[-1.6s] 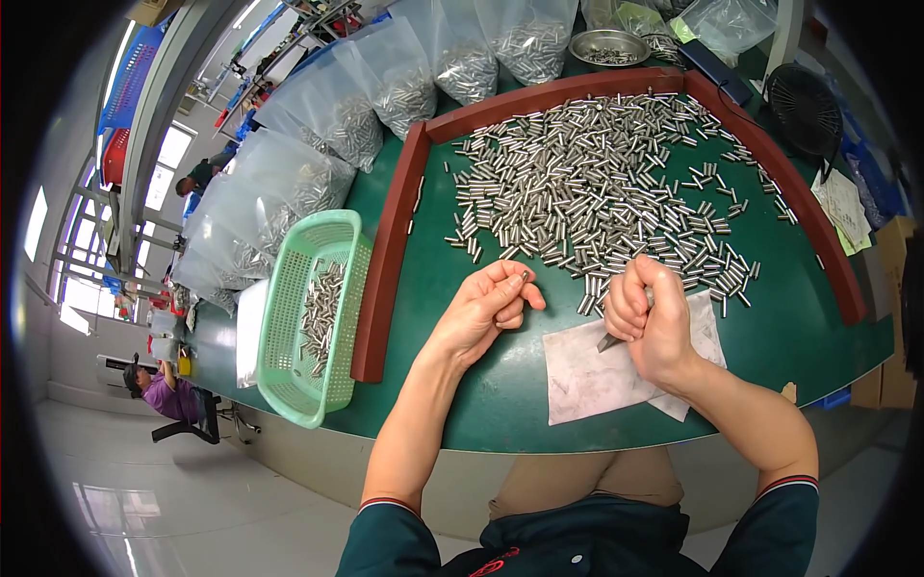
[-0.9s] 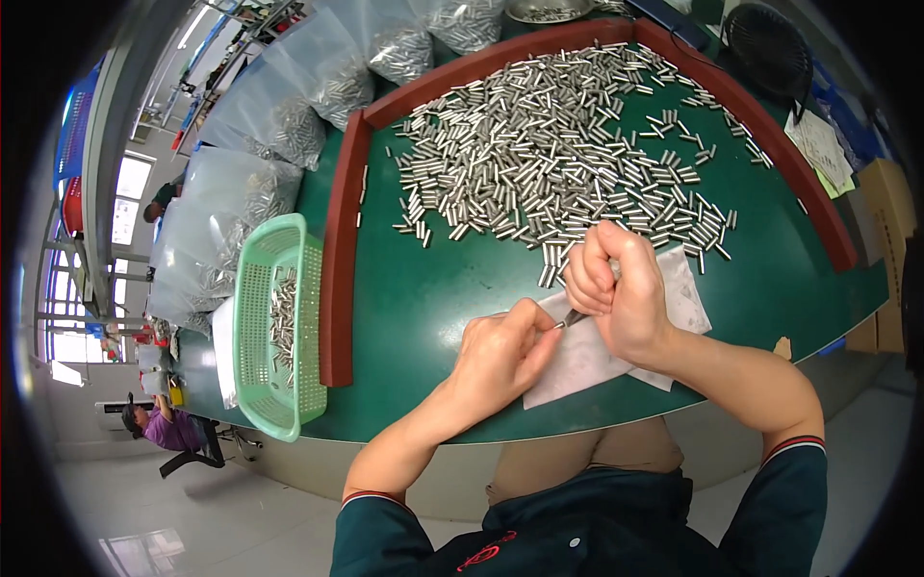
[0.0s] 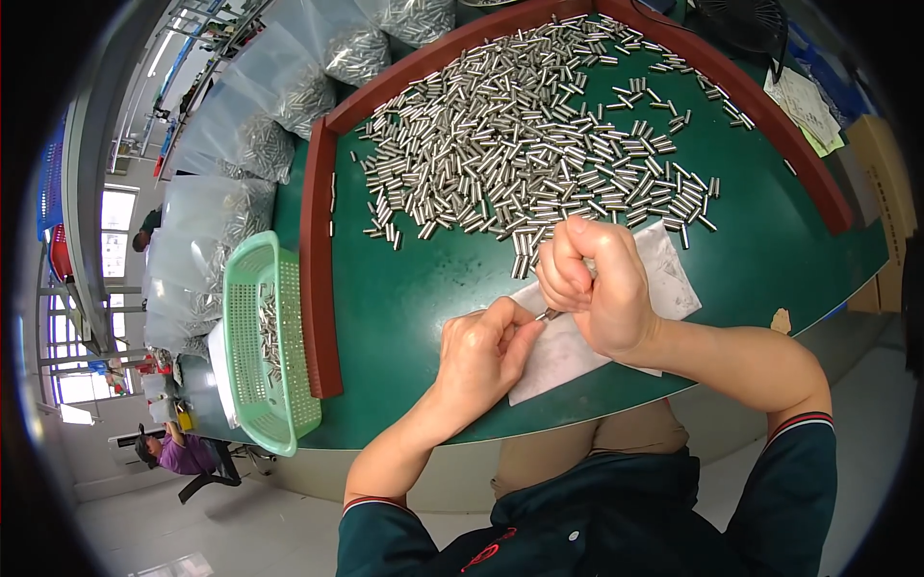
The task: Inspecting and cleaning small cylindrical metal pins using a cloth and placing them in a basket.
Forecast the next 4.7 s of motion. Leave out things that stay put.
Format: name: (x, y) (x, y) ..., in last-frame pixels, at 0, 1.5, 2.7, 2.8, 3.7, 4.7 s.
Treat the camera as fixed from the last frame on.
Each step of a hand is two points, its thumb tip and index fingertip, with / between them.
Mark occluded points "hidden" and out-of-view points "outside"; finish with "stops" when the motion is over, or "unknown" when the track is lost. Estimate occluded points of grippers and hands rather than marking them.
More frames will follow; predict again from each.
small steel pin: hidden (426, 229) (465, 265) (465, 265) (534, 315) (493, 294)
left hand: (531, 326)/(519, 329) (421, 239)/(420, 245) (457, 269)/(467, 264) (457, 269)/(468, 265) (520, 328)/(511, 328) (487, 299)/(493, 298)

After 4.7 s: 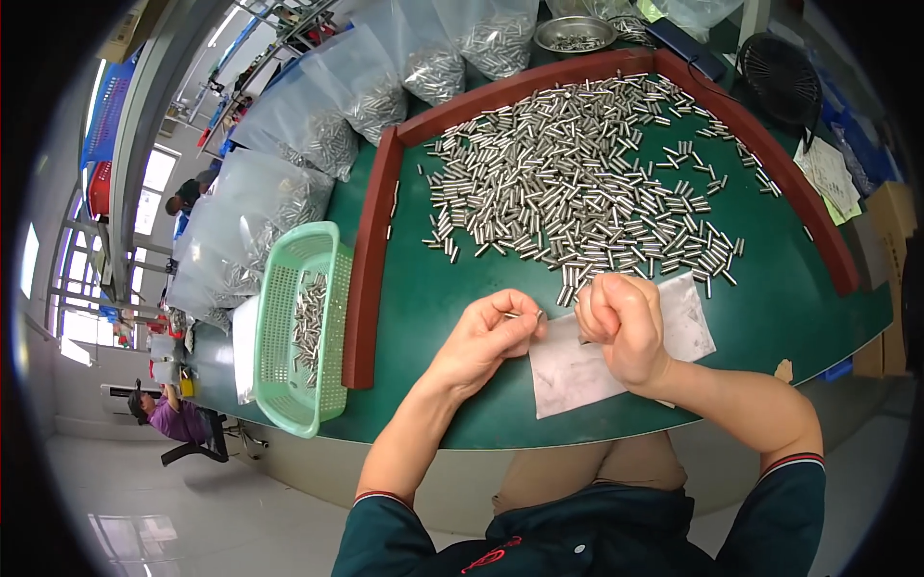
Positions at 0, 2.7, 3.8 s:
small steel pin: hidden (520, 290) (568, 341)
left hand: (533, 318)/(537, 318) (516, 294)/(522, 299) (563, 350)/(545, 348)
right hand: (602, 281)/(613, 330) (606, 261)/(620, 309) (607, 271)/(617, 321)

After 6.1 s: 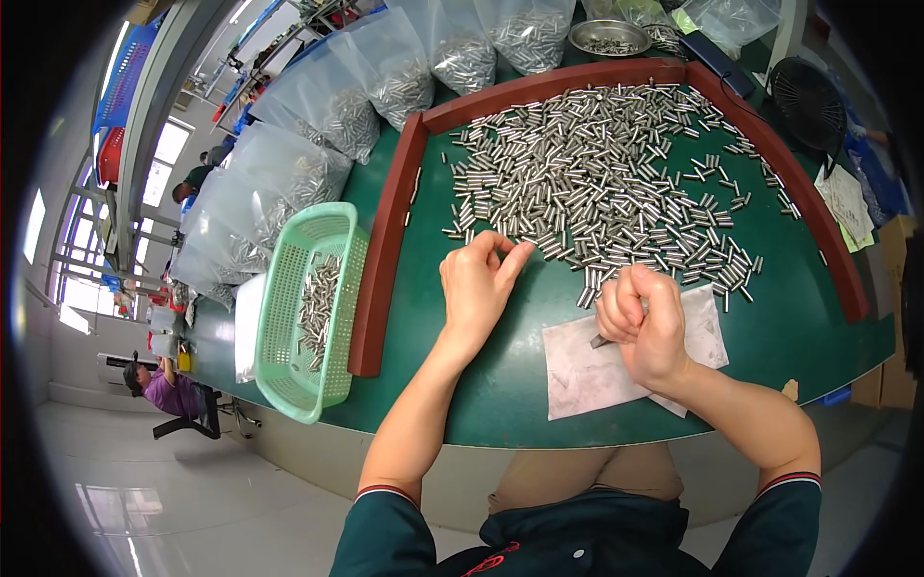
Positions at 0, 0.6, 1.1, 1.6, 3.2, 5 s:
handful of steel pins: hidden hidden (504, 314) (498, 289) (507, 286) hidden
left hand: (521, 249)/(503, 258) (519, 276)/(521, 282) (526, 281)/(540, 289) (489, 252)/(511, 285) (525, 279)/(537, 280) (519, 271)/(528, 269)

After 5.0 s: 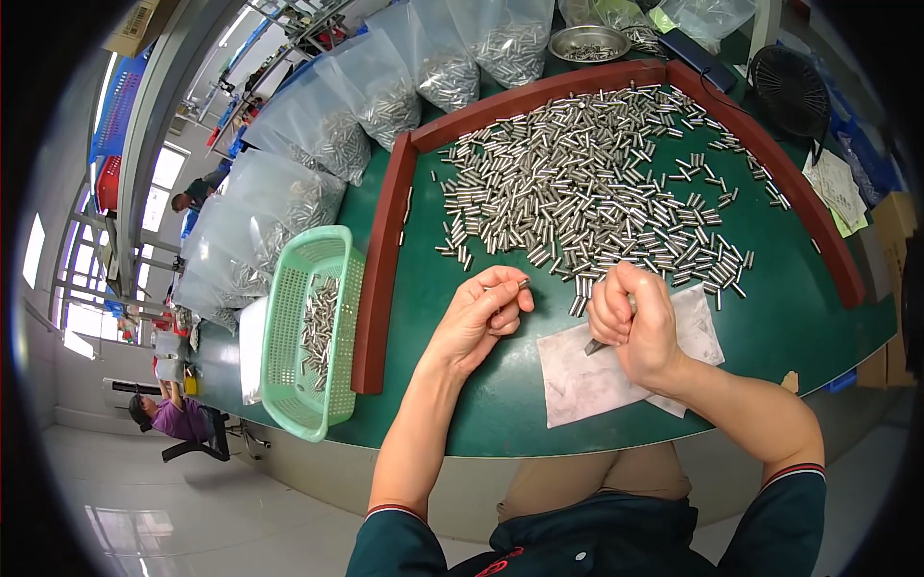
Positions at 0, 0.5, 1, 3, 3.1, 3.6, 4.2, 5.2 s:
small steel pin: hidden hidden hidden (528, 267) (529, 268) (537, 272) (534, 270) (586, 349)
handful of steel pins: hidden (492, 299) hidden (498, 285) (500, 288) (511, 286) (506, 289) hidden
left hand: (511, 284)/(520, 281) (488, 265)/(497, 288) (537, 267)/(525, 258) (524, 272)/(535, 277) (524, 273)/(527, 272) (533, 279)/(530, 276) (532, 279)/(529, 282) (583, 360)/(571, 354)

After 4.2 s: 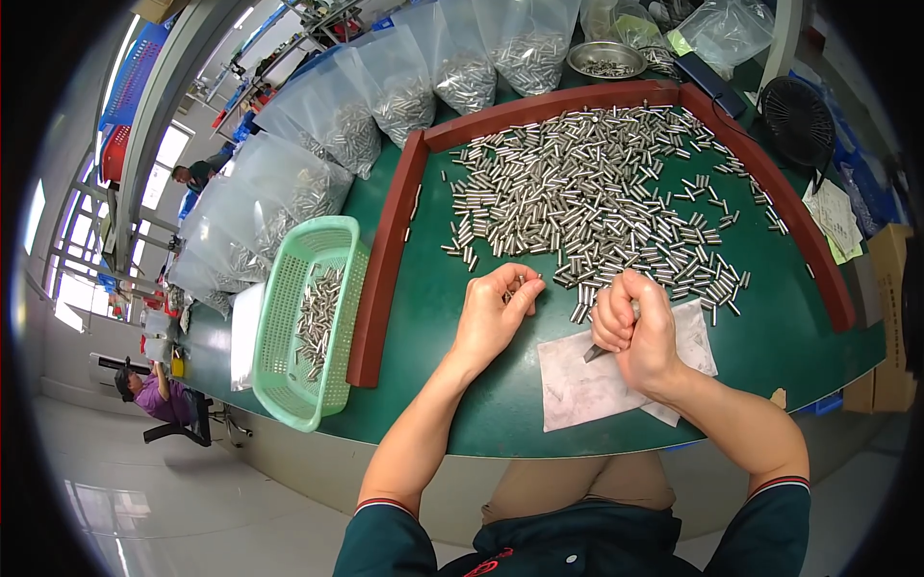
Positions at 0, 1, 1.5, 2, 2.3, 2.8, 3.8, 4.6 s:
small steel pin: (539, 277) (584, 357) (586, 358) (588, 357) (583, 357) (582, 359) (558, 315) hidden
left hand: (536, 285)/(532, 288) (581, 367)/(569, 361) (580, 366)/(567, 362) (579, 366)/(564, 362) (578, 366)/(563, 362) (578, 366)/(567, 364) (549, 312)/(557, 326) (295, 278)/(296, 279)
right hand: (624, 271)/(629, 321) (637, 285)/(641, 334) (639, 282)/(640, 334) unknown

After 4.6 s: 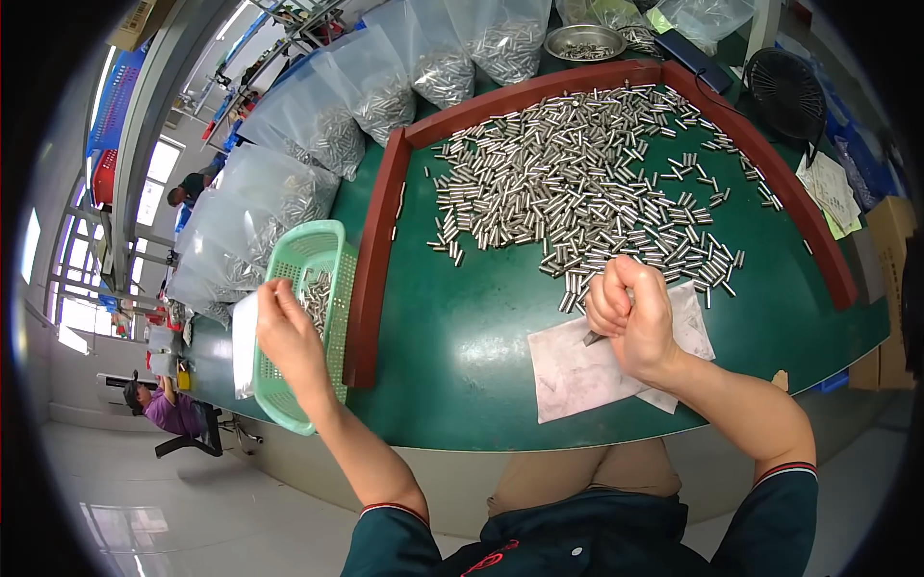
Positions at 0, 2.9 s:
left hand: (283, 285)/(285, 285) (525, 286)/(529, 279)

